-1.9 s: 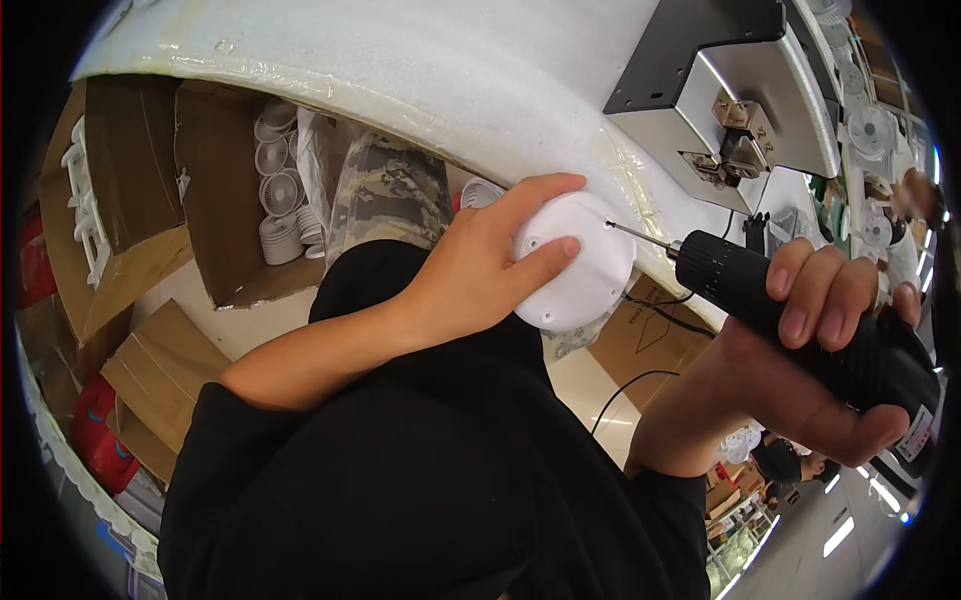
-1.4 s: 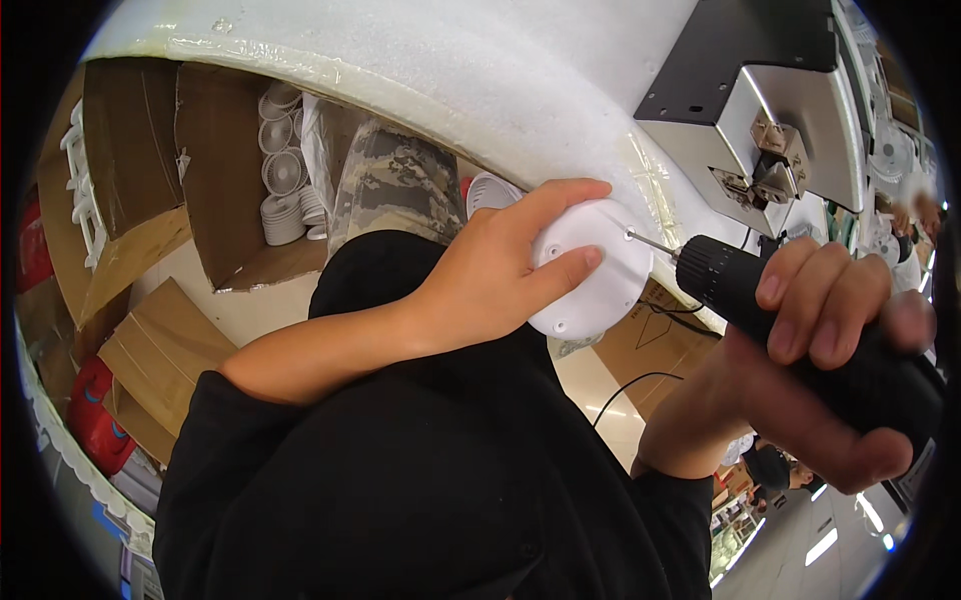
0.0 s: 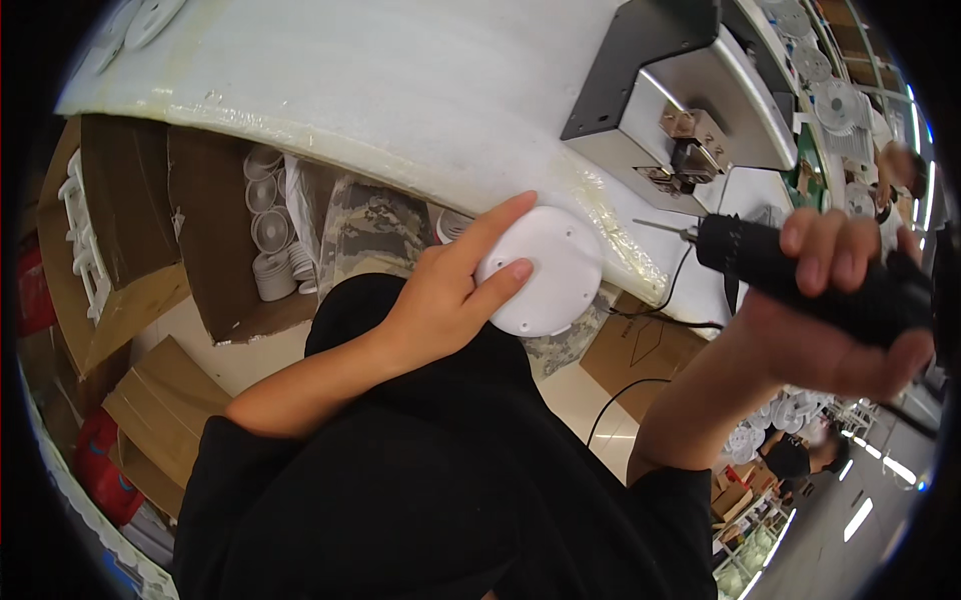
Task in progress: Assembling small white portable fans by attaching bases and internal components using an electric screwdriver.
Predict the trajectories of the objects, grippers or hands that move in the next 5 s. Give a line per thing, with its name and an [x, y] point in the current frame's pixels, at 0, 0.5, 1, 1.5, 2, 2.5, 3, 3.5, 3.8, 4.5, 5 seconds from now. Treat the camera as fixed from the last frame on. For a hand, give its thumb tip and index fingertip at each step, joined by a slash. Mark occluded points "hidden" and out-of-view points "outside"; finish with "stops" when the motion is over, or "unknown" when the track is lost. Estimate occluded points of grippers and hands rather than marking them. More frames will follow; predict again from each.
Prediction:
black electric screwdriver: [818, 277] [832, 270] [827, 290] [842, 227] [788, 288] [756, 267] [803, 295] [848, 307] [825, 259] [837, 291] [837, 291]
small white portable fan: [539, 271] [539, 274] [536, 273] [534, 272] [548, 269] [553, 272] [546, 278] [521, 269] [446, 279] [289, 386] [330, 214]
left hand: [512, 272]/[516, 209] [517, 271]/[524, 208] [520, 270]/[527, 206] [522, 268]/[528, 205] [526, 263]/[531, 205] [533, 264]/[534, 207] [530, 266]/[532, 207] [507, 260]/[517, 207] [414, 238]/[457, 214] [216, 294]/[265, 292] [273, 347]/[245, 285]

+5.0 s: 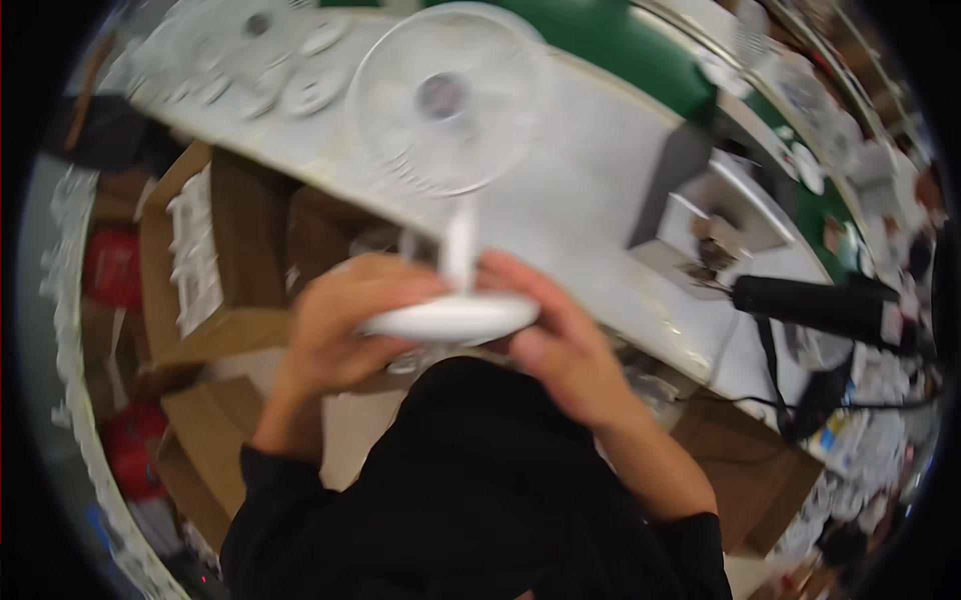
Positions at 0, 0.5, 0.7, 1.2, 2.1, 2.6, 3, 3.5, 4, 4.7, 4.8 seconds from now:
black electric screwdriver: [823, 307] [823, 307] [823, 307] [823, 307] [823, 307] [823, 307] [822, 322] [836, 274] [866, 307] [836, 287] [830, 279]
small white portable fan: [455, 277] [474, 245] [490, 239] [495, 236] [501, 181] outside [521, 1] [521, 1] [521, 1] hidden hidden
small white portable fan: [730, 63] [730, 63] [730, 63] [730, 63] [730, 63] [730, 63] [706, 48] [684, 23] [524, 39] [560, 361] [562, 362]
left hand: [415, 346]/[415, 292] [455, 322]/[438, 297] [416, 316]/[385, 245] [452, 267]/[443, 214] [444, 111]/[479, 160] outside [693, 87]/[692, 71] [694, 79]/[697, 43] unknown
right hand: [499, 348]/[484, 273] [522, 302]/[520, 214] [500, 330]/[501, 254] [497, 305]/[502, 254] [513, 266]/[542, 189] [659, 387]/[690, 361] [777, 402]/[811, 356] [819, 356]/[844, 286] [905, 332]/[903, 235] [898, 285]/[882, 217] [899, 273]/[874, 202]

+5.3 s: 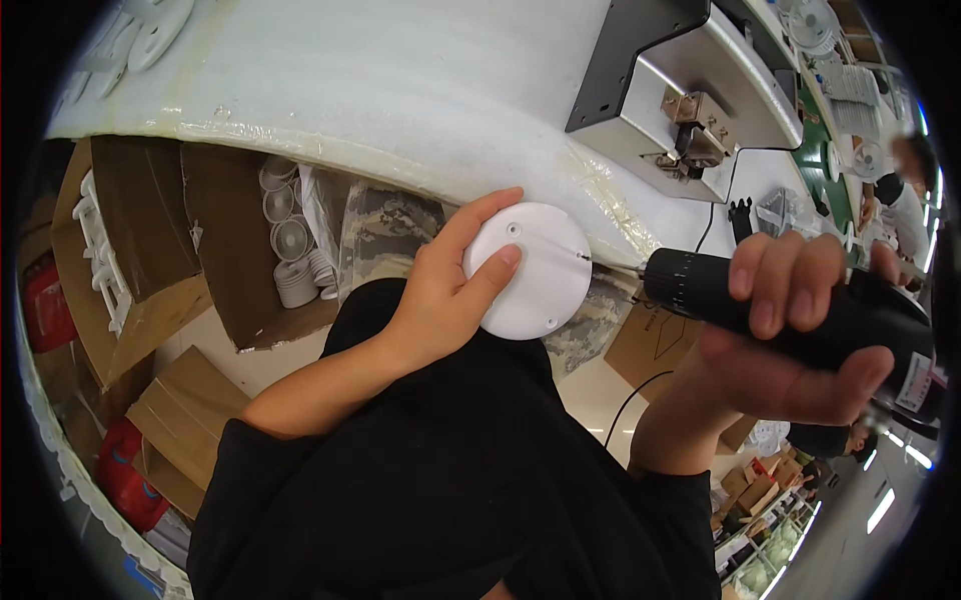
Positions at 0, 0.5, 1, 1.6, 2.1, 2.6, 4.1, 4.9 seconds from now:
black electric screwdriver: [793, 318] [784, 316] [773, 353] [875, 300] [840, 281] [772, 268] [865, 280] [787, 274]
small white portable fan: [527, 271] [533, 273] [527, 271] [523, 277] [524, 271] [539, 269] [520, 285] [538, 254]
left hand: [509, 258]/[512, 204] [517, 263]/[520, 210] [511, 262]/[516, 208] [508, 280]/[501, 215] [508, 262]/[506, 204] [528, 261]/[532, 206] [497, 278]/[491, 205] [528, 258]/[516, 188]
right hand: [871, 391]/[886, 227] [828, 389]/[828, 242] [761, 445]/[803, 270] [911, 360]/[931, 252] [919, 341]/[913, 195] [871, 342]/[854, 165] [913, 365]/[933, 235] [887, 384]/[893, 197]

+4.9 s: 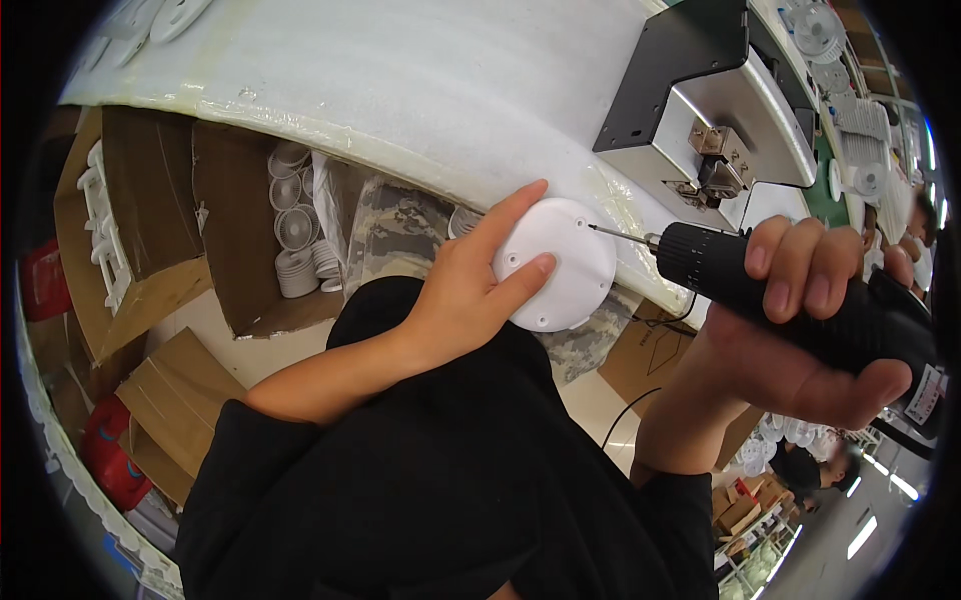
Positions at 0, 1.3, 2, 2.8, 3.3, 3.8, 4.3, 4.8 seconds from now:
black electric screwdriver: [799, 303] [867, 334] [841, 297] [776, 234] [778, 219] [835, 266] [832, 271] [811, 253]
small white portable fan: [554, 264] [537, 259] [530, 247] [553, 256] [553, 247] [522, 239] [457, 287] [479, 331]
left hand: [543, 267]/[535, 196] [503, 288]/[482, 191] [503, 272]/[482, 193] [531, 281]/[512, 194] [531, 270]/[512, 185] [490, 242]/[485, 181] [396, 229]/[446, 222] [422, 264]/[468, 245]

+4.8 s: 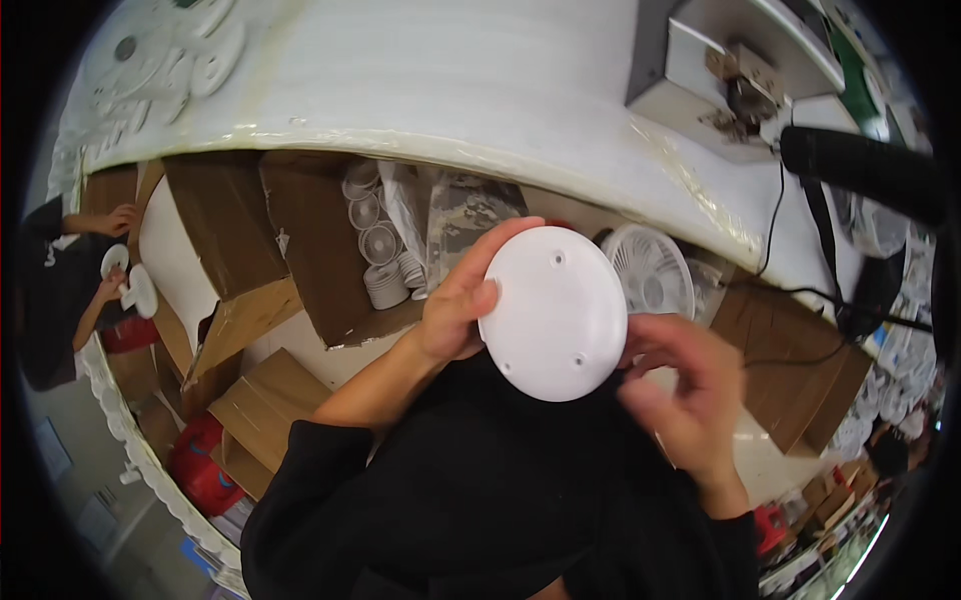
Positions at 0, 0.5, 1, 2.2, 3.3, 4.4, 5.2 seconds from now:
small white portable fan: [554, 312] [558, 347] [560, 328] [531, 324] [524, 328] [607, 336] [597, 317]
left hand: [488, 251]/[534, 230] [551, 323]/[552, 328] [545, 287]/[531, 317] [530, 390]/[539, 355] [544, 401]/[553, 345] [623, 406]/[654, 366] [605, 391]/[629, 322]
right hand: [637, 377]/[643, 331] [554, 400]/[565, 365] [550, 371]/[566, 338] unknown

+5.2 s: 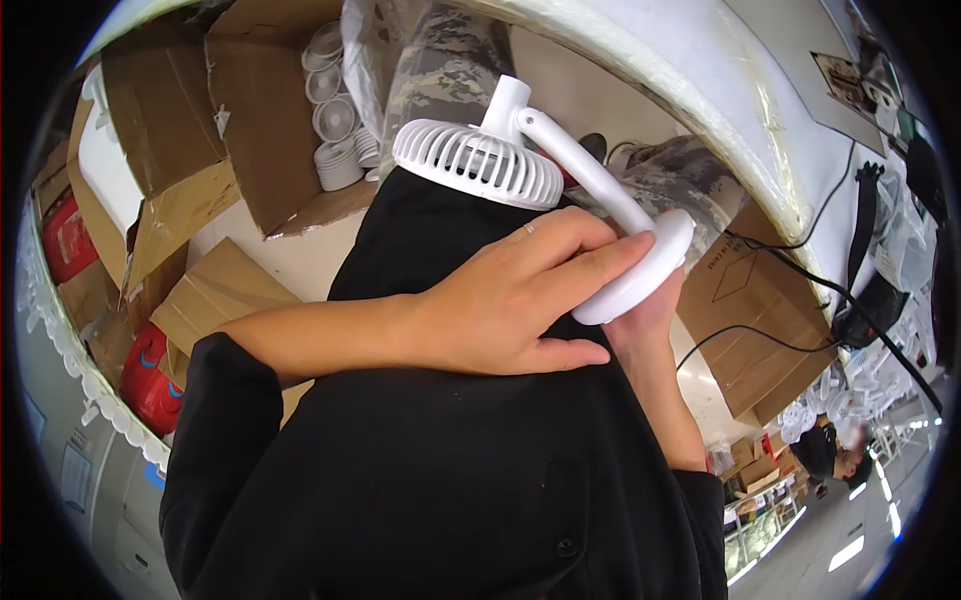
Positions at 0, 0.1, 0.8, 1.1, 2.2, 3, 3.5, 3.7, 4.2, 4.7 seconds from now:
small white portable fan: [623, 247] [618, 235] [534, 232] [522, 211] hidden hidden hidden hidden hidden hidden
small white portable fan: hidden hidden hidden hidden hidden hidden hidden hidden [608, 154] [705, 181]
left hand: [592, 329]/[641, 254] [595, 308]/[637, 230] [505, 240]/[515, 207] [492, 207]/[499, 178] unknown
right hand: [668, 223]/[630, 224] [665, 222]/[625, 216] [536, 233]/[528, 197] [529, 200]/[521, 172] [643, 137]/[650, 164] [647, 171]/[654, 196] [695, 150]/[700, 164] [743, 192]/[740, 201] unknown

